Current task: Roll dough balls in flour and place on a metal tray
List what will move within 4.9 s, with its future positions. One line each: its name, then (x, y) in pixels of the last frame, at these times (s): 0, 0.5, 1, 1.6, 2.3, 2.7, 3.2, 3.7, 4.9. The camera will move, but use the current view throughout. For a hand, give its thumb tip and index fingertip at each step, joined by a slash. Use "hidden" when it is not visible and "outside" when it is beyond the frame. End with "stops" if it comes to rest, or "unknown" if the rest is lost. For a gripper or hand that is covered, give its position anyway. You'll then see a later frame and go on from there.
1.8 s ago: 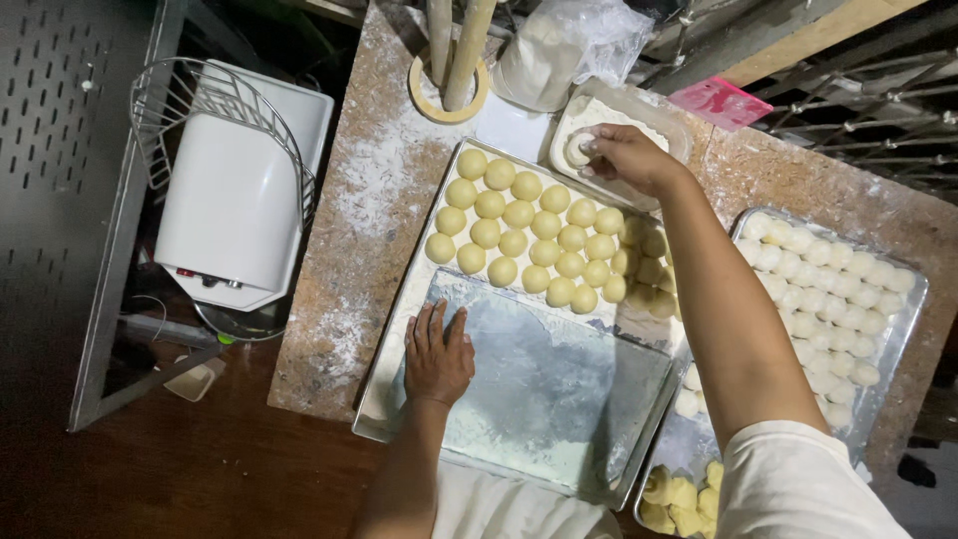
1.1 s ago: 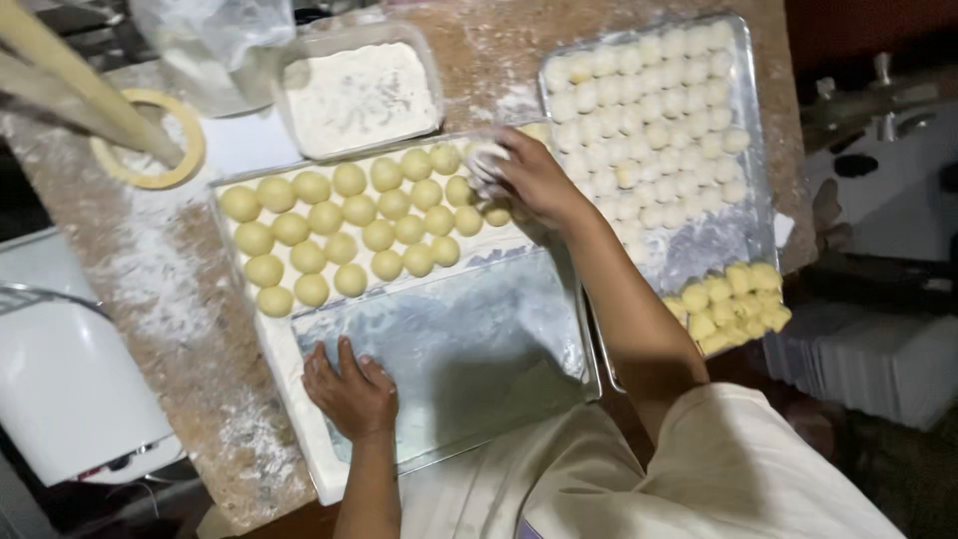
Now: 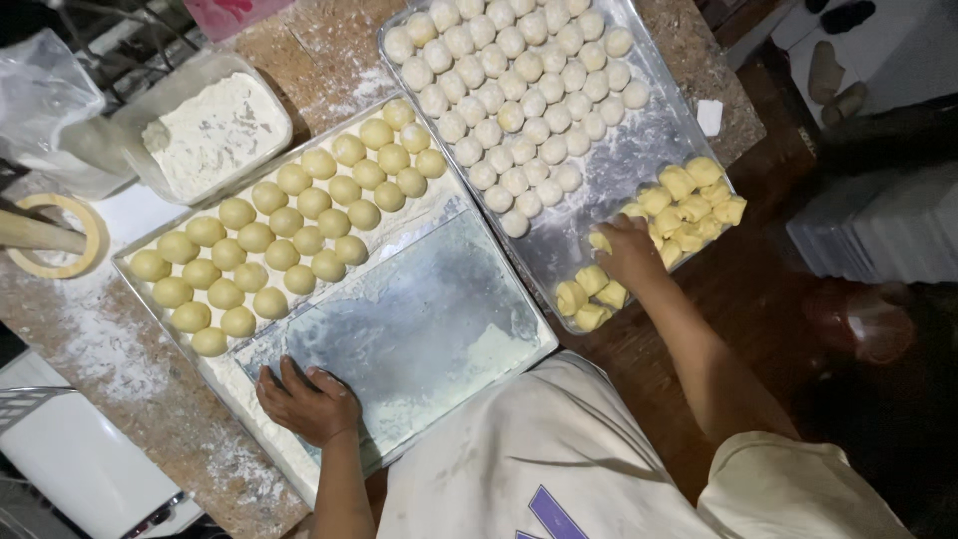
yellow dough ball: (600, 240) (462, 322) (228, 389) (357, 362) (347, 368) (347, 342) (386, 379) (352, 398) (343, 397)
yellow dough ball: (633, 213) (633, 213) (633, 222) (429, 315) (417, 322) (432, 303) (444, 352) (471, 321) (465, 316)
left hand: (306, 378)/(286, 367) (436, 315)/(454, 285) (317, 381)/(237, 380) (383, 395)/(363, 373) (375, 346)/(336, 328) (368, 340)/(360, 330) (399, 386)/(401, 376) (364, 411)/(363, 412) (341, 394)/(352, 397)
right hand: (602, 262)/(597, 232) (510, 365)/(499, 288) (630, 232)/(627, 223) (448, 369)/(437, 350) (412, 334)/(404, 321) (421, 313)/(421, 305) (435, 371)/(440, 361) (478, 341)/(474, 328) (455, 316)/(466, 319)

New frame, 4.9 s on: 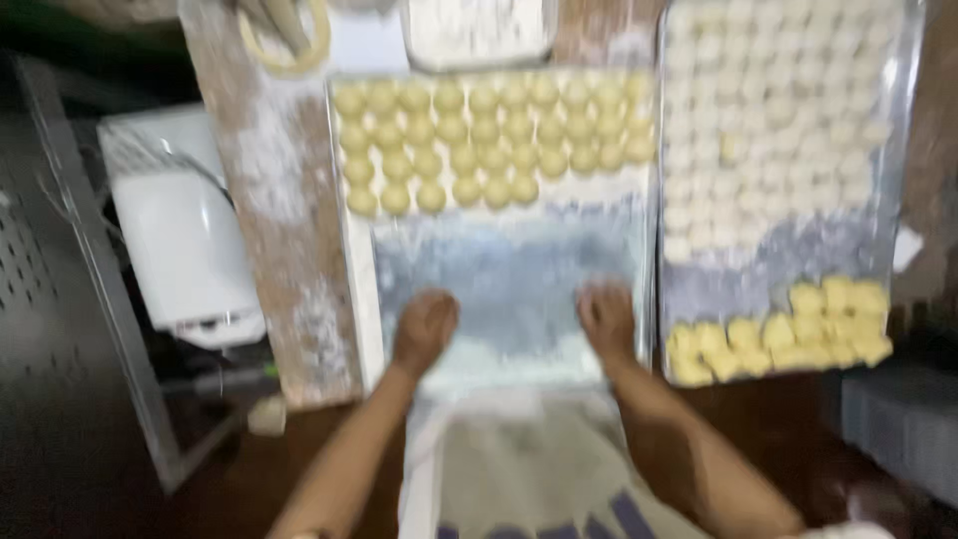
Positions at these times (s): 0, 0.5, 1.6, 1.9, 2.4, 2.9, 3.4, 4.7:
yellow dough ball: (434, 314) (458, 288) (466, 301) stops
yellow dough ball: (599, 308) (573, 282) (570, 291) (566, 300) (569, 314) (561, 322) (437, 48) (438, 50)
left hand: (452, 313)/(455, 321) (486, 291)/(480, 283) (467, 288)/(459, 270) (439, 293)/(432, 272) (440, 287)/(429, 267) stops
right hand: (584, 302)/(590, 310) (563, 293)/(577, 268) (558, 308)/(564, 286) (561, 324)/(562, 295) (574, 342)/(567, 311) (563, 354)/(557, 320) (443, 85)/(432, 52) (448, 81)/(443, 69)

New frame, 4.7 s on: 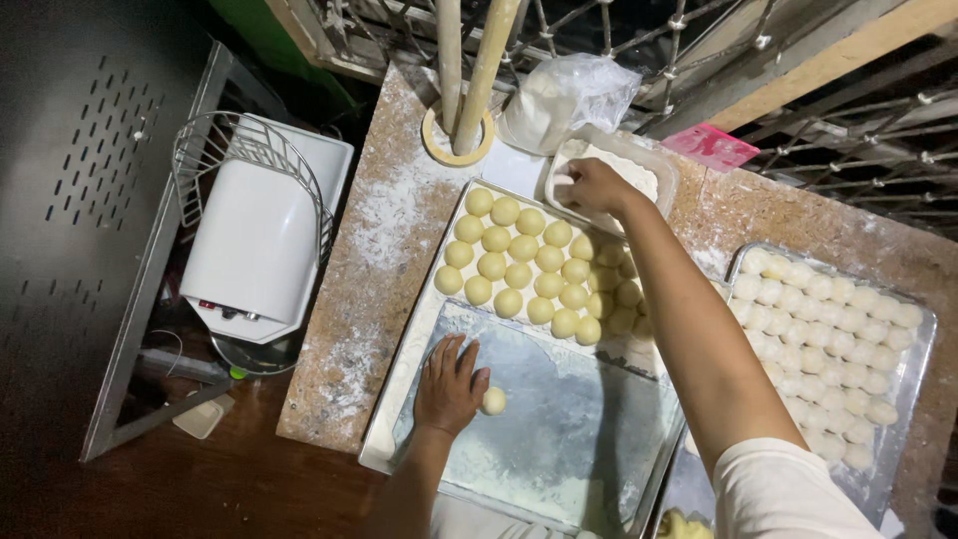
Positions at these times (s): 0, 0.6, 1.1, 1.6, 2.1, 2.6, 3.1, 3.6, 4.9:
yellow dough ball: (493, 400) (493, 400) (493, 400) (493, 400) (496, 415) (600, 193) (585, 144) (594, 190) (799, 462)
yellow dough ball: (564, 183) (603, 197) (777, 457) stops
left hand: (489, 377)/(478, 350) (484, 380)/(477, 354) (505, 387)/(496, 362) (468, 383)/(481, 351) (457, 379)/(475, 351) (458, 383)/(470, 359) (467, 372)/(478, 351) (469, 379)/(472, 361) unknown
right hand: (563, 210)/(560, 197) (595, 200)/(610, 195) (777, 476)/(792, 481) (679, 417)/(688, 407) (505, 433)/(493, 428) (588, 217)/(601, 193) (569, 160)/(573, 130) (592, 202)/(593, 195) (827, 506)/(854, 524)

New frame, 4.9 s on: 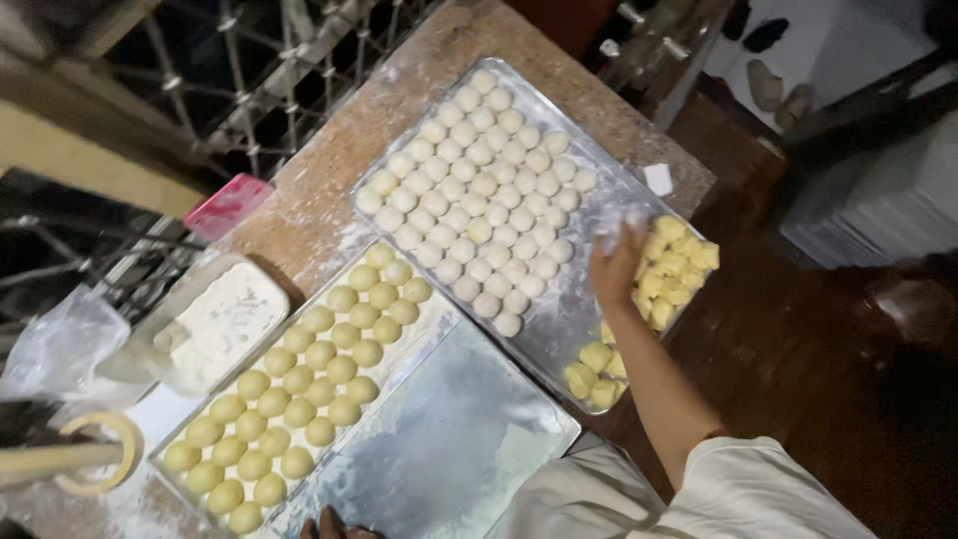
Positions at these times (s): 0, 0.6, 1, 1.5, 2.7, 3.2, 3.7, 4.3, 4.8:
yellow dough ball: hidden (636, 244) (616, 267) (440, 479) (339, 511) (388, 529) outside outside (354, 508)
yellow dough ball: (669, 229) (669, 229) (669, 229) (632, 239) (468, 380) (485, 422) (488, 396) (495, 395) (456, 414)
right hand: (599, 243)/(620, 230) (620, 281)/(626, 270) (611, 282)/(603, 262) (612, 282)/(615, 239) (448, 407)/(442, 400) (465, 453)/(465, 448) (468, 424)/(461, 415) (476, 418)/(477, 409) (437, 436)/(439, 426)

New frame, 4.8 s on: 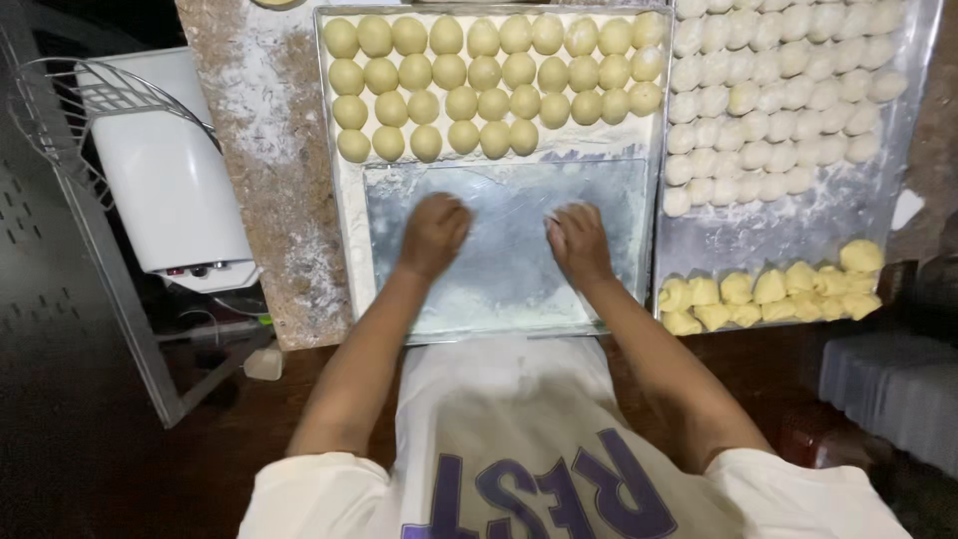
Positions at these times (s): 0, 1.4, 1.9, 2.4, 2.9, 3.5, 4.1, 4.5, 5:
yellow dough ball: (445, 222) (451, 235) (478, 227) (451, 240) (457, 237) (444, 249) (458, 248) stops
yellow dough ball: (566, 231) (575, 238) (543, 231) (563, 236) (539, 244) (572, 240) (557, 234) (520, 242) (514, 230)
left hand: (473, 224)/(468, 223) (472, 292)/(414, 245) (506, 235)/(500, 232) (448, 243)/(439, 217) (482, 241)/(456, 215) (470, 252)/(464, 250) (409, 224)/(413, 214) (419, 262)/(416, 249) (438, 254)/(421, 235)
right hand: (546, 231)/(552, 226) (583, 268)/(619, 243) (527, 237)/(531, 232) (573, 245)/(582, 228) (525, 271)/(560, 236) (569, 260)/(583, 237) (547, 247)/(570, 230) (516, 267)/(515, 230) (509, 255)/(511, 232)

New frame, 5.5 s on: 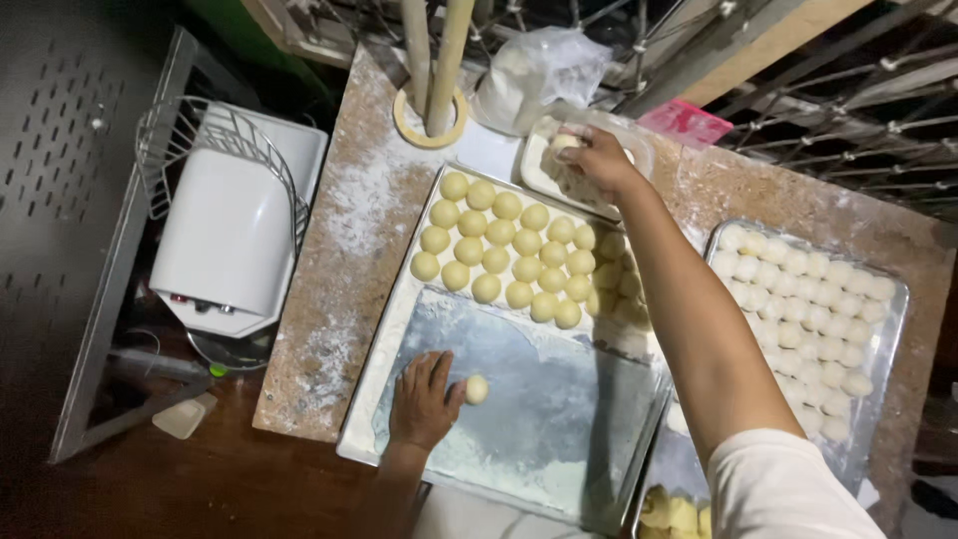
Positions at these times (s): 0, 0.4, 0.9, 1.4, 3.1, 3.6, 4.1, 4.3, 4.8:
yellow dough ball: (566, 144) (542, 156) (545, 163) (542, 163) (515, 156) (741, 288) (802, 441) stops
right hand: (561, 161)/(562, 137) (535, 179)/(537, 158) (543, 179)/(544, 167) (551, 157)/(544, 158) (507, 179)/(507, 162) (746, 303)/(753, 279) (803, 473)/(808, 469) (838, 505)/(860, 513) (465, 416)/(465, 393)

